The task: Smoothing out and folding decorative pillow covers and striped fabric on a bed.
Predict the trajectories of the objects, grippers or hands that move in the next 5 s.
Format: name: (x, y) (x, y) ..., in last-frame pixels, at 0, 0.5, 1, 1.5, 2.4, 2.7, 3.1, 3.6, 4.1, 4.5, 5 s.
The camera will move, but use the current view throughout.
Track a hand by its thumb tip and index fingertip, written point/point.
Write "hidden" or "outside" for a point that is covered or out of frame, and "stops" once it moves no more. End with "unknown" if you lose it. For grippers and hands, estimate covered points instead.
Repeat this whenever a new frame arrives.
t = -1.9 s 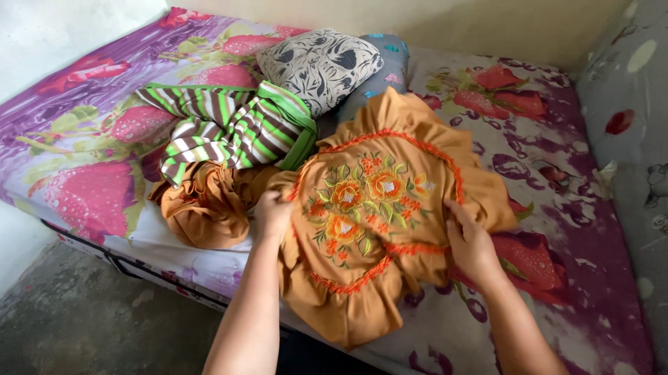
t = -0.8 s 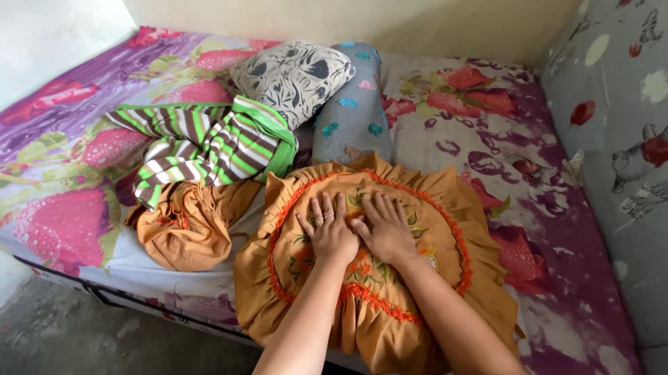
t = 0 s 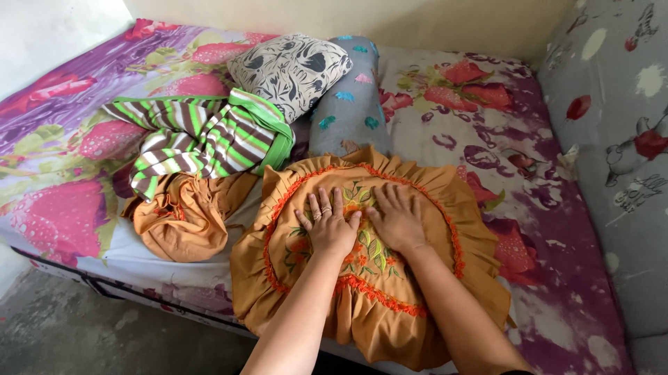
left hand: (357, 212)/(334, 187) (398, 238)/(367, 206) (404, 242)/(374, 206) (395, 231)/(374, 202) (386, 230)/(374, 201) (393, 231)/(374, 203) (394, 228)/(376, 202) (379, 222)/(350, 183) (313, 170)/(290, 166) (291, 181)/(288, 185) (372, 201)/(359, 182)
right hand: (367, 208)/(380, 183) (384, 200)/(400, 183) (387, 199)/(396, 198) (402, 210)/(418, 201) (371, 275)/(379, 261) (378, 294)/(371, 277) (397, 227)/(394, 215) (367, 203)/(384, 175) (375, 200)/(391, 181) stops

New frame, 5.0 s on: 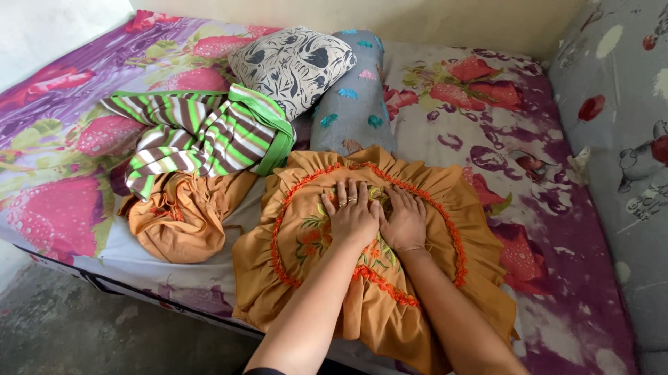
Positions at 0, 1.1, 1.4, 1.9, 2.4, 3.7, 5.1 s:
right hand: (377, 203)/(390, 185) (422, 145)/(417, 144) (428, 166)/(443, 164) (467, 168)/(473, 171) (471, 179)/(484, 183) (357, 278)/(364, 260) (413, 205)/(430, 191)

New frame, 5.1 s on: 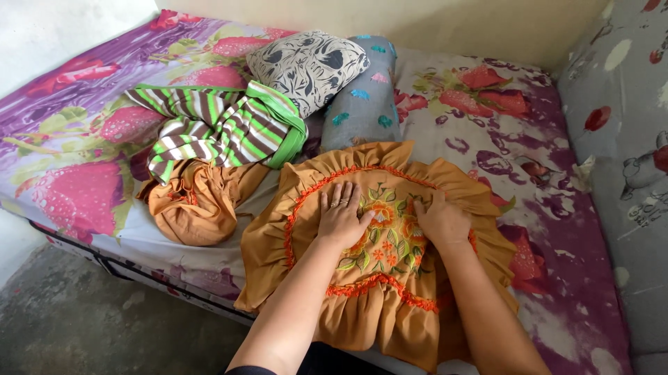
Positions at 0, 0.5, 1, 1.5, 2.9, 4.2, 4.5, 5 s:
orange ruffled pillow with embroidered flowers: (378, 248) (378, 248) (376, 248) (378, 235) (368, 218) stops
left hand: (371, 210)/(355, 182) (357, 202)/(333, 177) (311, 197)/(280, 194) (303, 181)/(299, 184) (352, 198)/(330, 171) stops
right hand: (417, 203)/(435, 191) (423, 207)/(428, 199) (440, 200)/(469, 196) (463, 169)/(468, 181) (385, 258)/(383, 247) (397, 186)/(418, 168) (347, 186)/(348, 165) (401, 177)/(421, 162)

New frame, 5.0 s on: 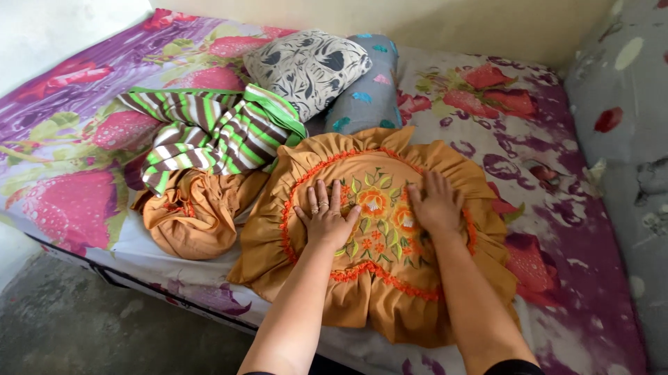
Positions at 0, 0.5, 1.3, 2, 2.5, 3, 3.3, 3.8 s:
orange ruffled pillow with embroidered flowers: (376, 229) (376, 229) (383, 233) (384, 235) (387, 233) (388, 235) (391, 233) (389, 223)
left hand: (359, 209)/(336, 181) (357, 209)/(333, 182) (289, 213)/(270, 209) (274, 190)/(277, 197) (354, 178)/(350, 161) (329, 151)/(320, 164) (314, 139)/(311, 145) (385, 191)/(378, 167)
right hand: (410, 185)/(431, 169) (379, 218)/(392, 187) (398, 206)/(426, 183) (400, 207)/(428, 185) (406, 210)/(433, 187) (408, 214)/(433, 191) (410, 215)/(435, 190) (385, 178)/(389, 161)

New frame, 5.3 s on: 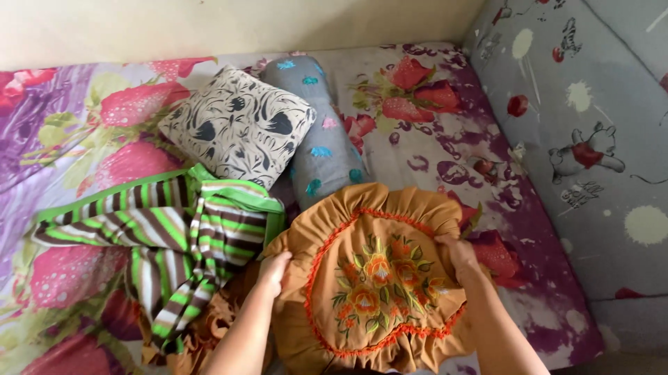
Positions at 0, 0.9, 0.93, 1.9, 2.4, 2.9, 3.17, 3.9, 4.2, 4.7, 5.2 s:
orange ruffled pillow with embroidered flowers: (376, 279) (334, 221) (334, 221) (334, 221) (334, 221) (334, 221) (334, 221) (329, 217) (331, 215) (330, 199) (338, 249)
left hand: (295, 252)/(298, 257) (320, 230)/(299, 195) (323, 235)/(305, 197) (330, 224)/(311, 182) (333, 224)/(313, 182) (329, 227)/(310, 184) (331, 223)/(302, 189) (263, 255)/(279, 265) (257, 265)/(272, 276) (204, 230)/(220, 214) (203, 215)/(211, 216)
right hand: (437, 238)/(444, 245) (333, 222)/(344, 193) (330, 226)/(339, 196) (348, 189)/(358, 173) (353, 189)/(364, 171) (327, 200)/(339, 174) (362, 204)/(382, 182) (388, 251)/(380, 251) (397, 242)/(387, 237) (420, 196)/(417, 193) (399, 182)/(398, 184)

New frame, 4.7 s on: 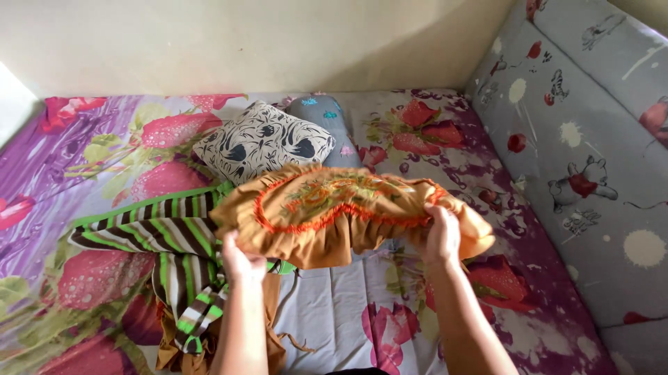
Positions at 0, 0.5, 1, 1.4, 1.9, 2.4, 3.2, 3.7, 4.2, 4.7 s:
orange ruffled pillow with embroidered flowers: (347, 210) (351, 259) (340, 236) (340, 236) (340, 236) (340, 236) (340, 236) (335, 241) stops
left hand: (235, 229)/(248, 216) (230, 219)/(238, 220) (342, 259)/(309, 226) (338, 256)/(313, 213) (335, 254)/(313, 213) (337, 255)/(313, 212) (330, 258)/(310, 215) (291, 235)/(254, 221) (274, 247)/(240, 247) (276, 257)/(266, 269)
right hand: (432, 205)/(429, 202) (412, 194)/(412, 195) (354, 220)/(355, 205) (376, 225)/(384, 206) (330, 233)/(328, 211) (353, 229)/(358, 206) (331, 247)/(329, 222) (388, 211)/(406, 202) (404, 234)/(430, 231) (401, 253)/(417, 248)

